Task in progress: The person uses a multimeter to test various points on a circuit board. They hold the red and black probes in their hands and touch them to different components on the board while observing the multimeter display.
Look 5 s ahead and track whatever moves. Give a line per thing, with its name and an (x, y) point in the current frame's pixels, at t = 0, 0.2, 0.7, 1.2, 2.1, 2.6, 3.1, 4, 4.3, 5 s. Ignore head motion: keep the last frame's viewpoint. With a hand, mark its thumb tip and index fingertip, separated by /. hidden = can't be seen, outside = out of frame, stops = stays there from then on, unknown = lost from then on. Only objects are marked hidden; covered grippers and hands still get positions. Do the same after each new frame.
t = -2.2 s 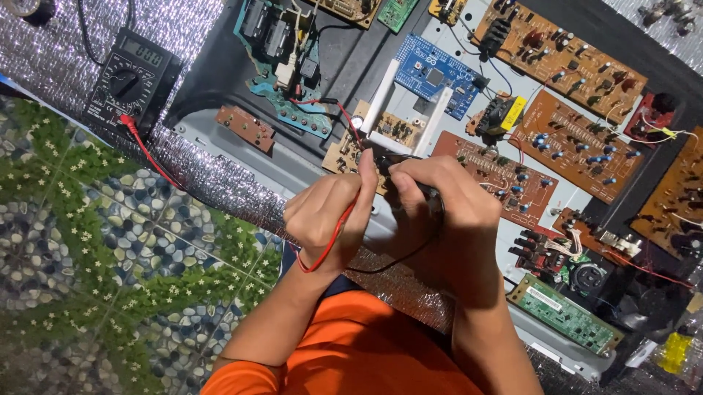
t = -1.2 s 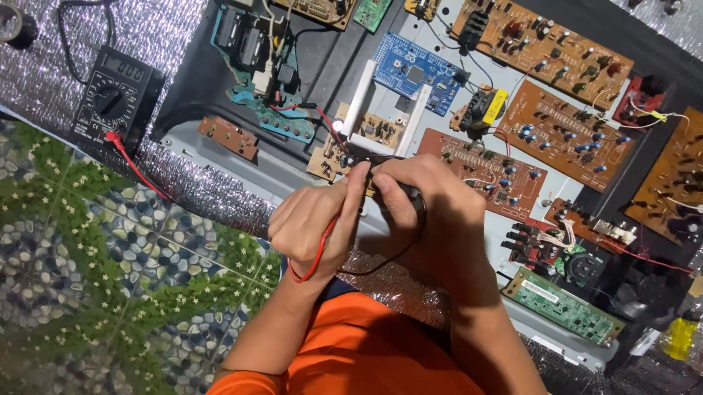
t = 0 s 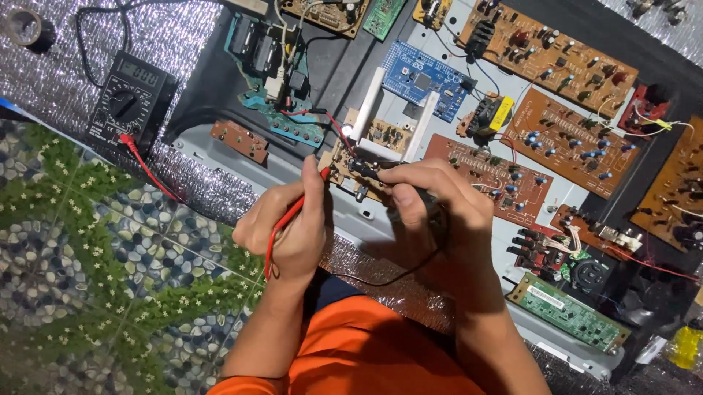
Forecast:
red multimeter probe: (301, 203) (299, 203) (299, 200) (302, 201) (299, 200) (300, 200) (302, 201) (302, 212) (310, 210) (320, 217)
black multimeter probe: (393, 183) (387, 180) (374, 181) (373, 181) (371, 181) (372, 181) (372, 182) (387, 187) (406, 183) (412, 185)
left hand: (311, 163)/(313, 186) (309, 163)/(312, 186) (310, 161)/(312, 186) (311, 160)/(314, 186) (310, 159)/(312, 187) (311, 160)/(312, 185) (312, 160)/(314, 188) (314, 169)/(317, 196) (328, 172)/(325, 193) (339, 182)/(335, 208)
right hand: (373, 214)/(387, 173) (363, 219)/(383, 170) (371, 189)/(368, 169) (367, 193)/(369, 171) (360, 208)/(375, 174) (357, 211)/(371, 172) (360, 208)/(375, 174) (383, 203)/(383, 176) (411, 187)/(403, 176) (432, 183)/(422, 183)

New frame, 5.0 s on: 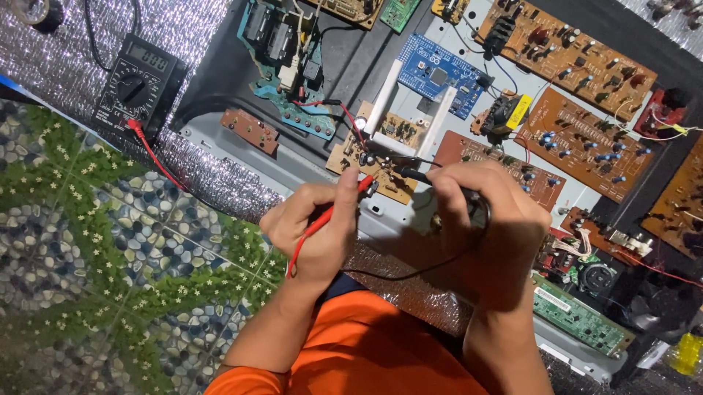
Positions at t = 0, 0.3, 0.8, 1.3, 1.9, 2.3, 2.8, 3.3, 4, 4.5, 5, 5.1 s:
red multimeter probe: (333, 211) (347, 210) (358, 204) (360, 204) (355, 204) (362, 204) (365, 196) stops
left hand: (353, 176)/(348, 202) (370, 170)/(359, 202) (378, 164)/(370, 198) (380, 164)/(376, 195) (372, 160)/(366, 197) (383, 162)/(374, 200) (381, 153)/(370, 200) (379, 148)/(367, 198) (377, 150)/(362, 200) stops
right hand: (452, 180)/(438, 180) (426, 184)/(435, 179) (442, 175)/(437, 178) (431, 175)/(430, 176) (438, 173)/(434, 176) (439, 172)/(433, 175) stops

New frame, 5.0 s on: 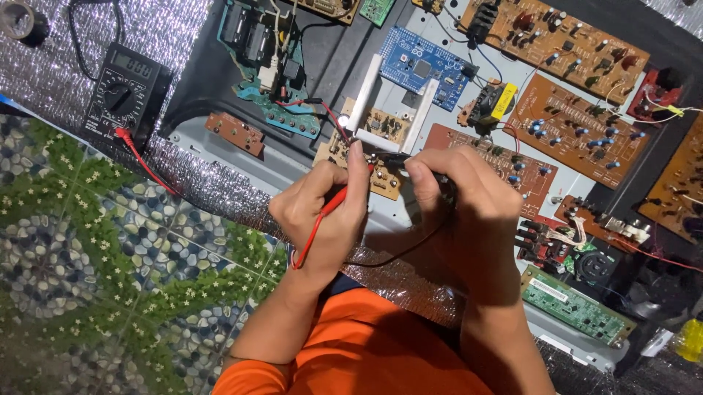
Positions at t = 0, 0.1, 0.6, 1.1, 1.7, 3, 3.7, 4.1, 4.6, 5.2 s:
red multimeter probe: (343, 193) (343, 193) (341, 202) (352, 197) (353, 197) (357, 196) (361, 196) (361, 197) (360, 196) (368, 192)
left hand: (356, 150)/(343, 203) (358, 149)/(343, 202) (354, 155)/(342, 207) (368, 153)/(358, 201) (368, 153)/(355, 207) (369, 151)/(351, 208) (378, 150)/(368, 199) (377, 151)/(360, 206) (377, 152)/(360, 208) (388, 148)/(369, 197)
right hand: (420, 165)/(414, 171) (420, 165)/(414, 171) (423, 168)/(419, 172) (402, 174)/(414, 170) (420, 165)/(416, 169) (428, 166)/(426, 166) (422, 167)/(424, 166) (417, 171)/(430, 165) (415, 171)/(427, 164) (428, 168)/(427, 167)

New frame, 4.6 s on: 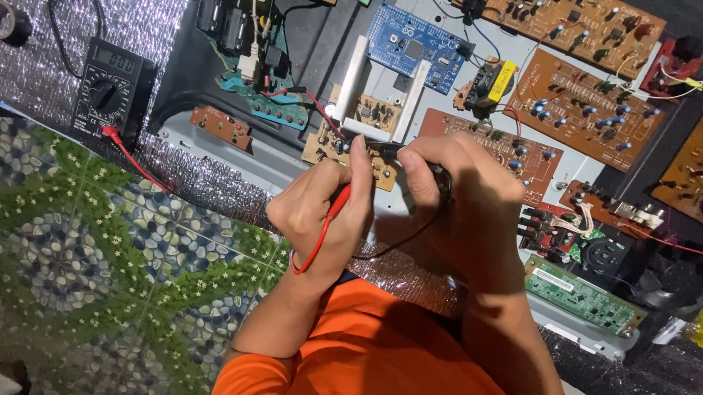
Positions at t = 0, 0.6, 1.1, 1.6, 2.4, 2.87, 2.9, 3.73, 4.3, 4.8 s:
left hand: (362, 144)/(346, 203) (374, 138)/(356, 191) (360, 135)/(346, 191) (360, 134)/(347, 189) (356, 130)/(342, 187) (356, 130)/(342, 187) (356, 130)/(342, 187) (358, 131)/(344, 188) (357, 133)/(344, 195) (364, 134)/(354, 189)
right hand: (402, 162)/(414, 156) (414, 160)/(414, 158) (417, 157)/(416, 158) (416, 156)/(414, 159) (414, 161)/(412, 164) (418, 153)/(410, 162) (418, 152)/(409, 161) (418, 153)/(410, 160) stops

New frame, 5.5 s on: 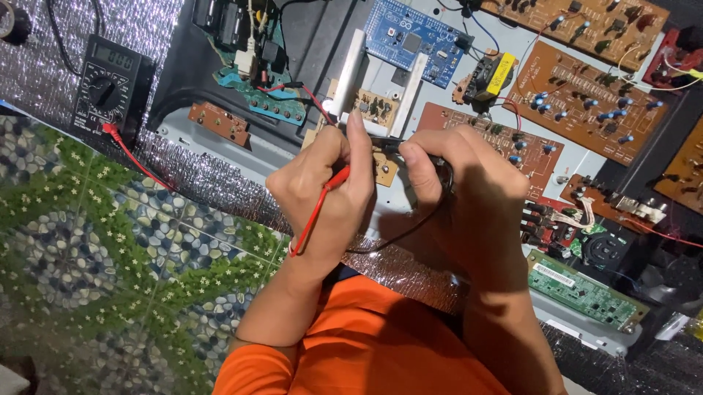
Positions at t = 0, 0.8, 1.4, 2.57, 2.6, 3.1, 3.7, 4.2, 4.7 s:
red multimeter probe: (344, 172) (342, 174) (346, 185) (351, 180) (351, 180) (349, 182) (350, 182) (353, 182) (336, 190)
black multimeter probe: (409, 150) (407, 151) (412, 156) (412, 155) (413, 155) (413, 155) (416, 156) (415, 157) (431, 158)
left hand: (356, 116)/(340, 177) (354, 119)/(339, 179) (363, 130)/(345, 189) (365, 130)/(347, 191) (365, 130)/(347, 191) (365, 131)/(346, 193) (367, 131)/(349, 190) (370, 134)/(350, 192) (353, 135)/(336, 202)
right hand: (414, 153)/(413, 150) (415, 147)/(413, 151) (422, 147)/(424, 154) (420, 148)/(418, 155) (420, 148)/(417, 156) (422, 148)/(420, 156) (425, 146)/(424, 156) (424, 148)/(421, 156) (447, 142)/(440, 150)

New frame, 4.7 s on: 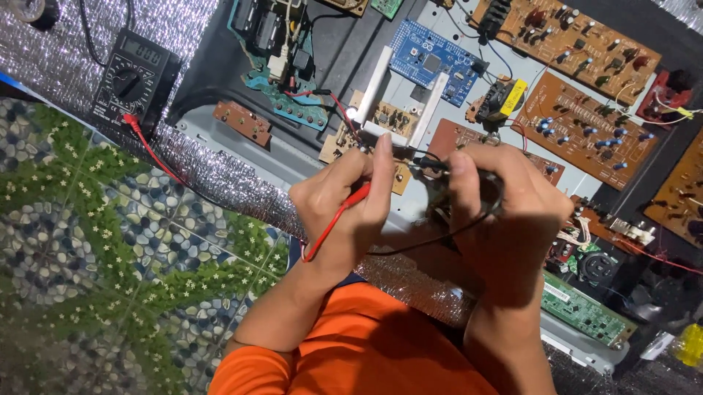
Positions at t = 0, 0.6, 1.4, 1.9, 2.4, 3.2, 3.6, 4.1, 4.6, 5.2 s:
red multimeter probe: (362, 191) (308, 164) (325, 111) (335, 106) (339, 110) (349, 122) (355, 117) (360, 122) (359, 131) (361, 132)
black multimeter probe: (451, 168) (469, 146) (434, 82) (418, 96) (417, 80) (454, 86) (445, 89) (427, 97) (436, 93) (435, 93)
left hand: (383, 141)/(362, 202) (324, 104)/(322, 160) (355, 58)/(335, 119) (370, 53)/(354, 110) (327, 61)/(340, 122) (340, 75)/(324, 142) (361, 72)/(346, 132) (387, 71)/(366, 129) stops
right hand: (469, 153)/(458, 161) (492, 146)/(480, 151) (442, 80)/(436, 84) (415, 101)/(422, 104) (423, 77)/(418, 82) (443, 78)/(443, 83) (431, 92)/(434, 81) (416, 94)/(410, 97) (423, 86)/(421, 88) (423, 84)/(418, 91)

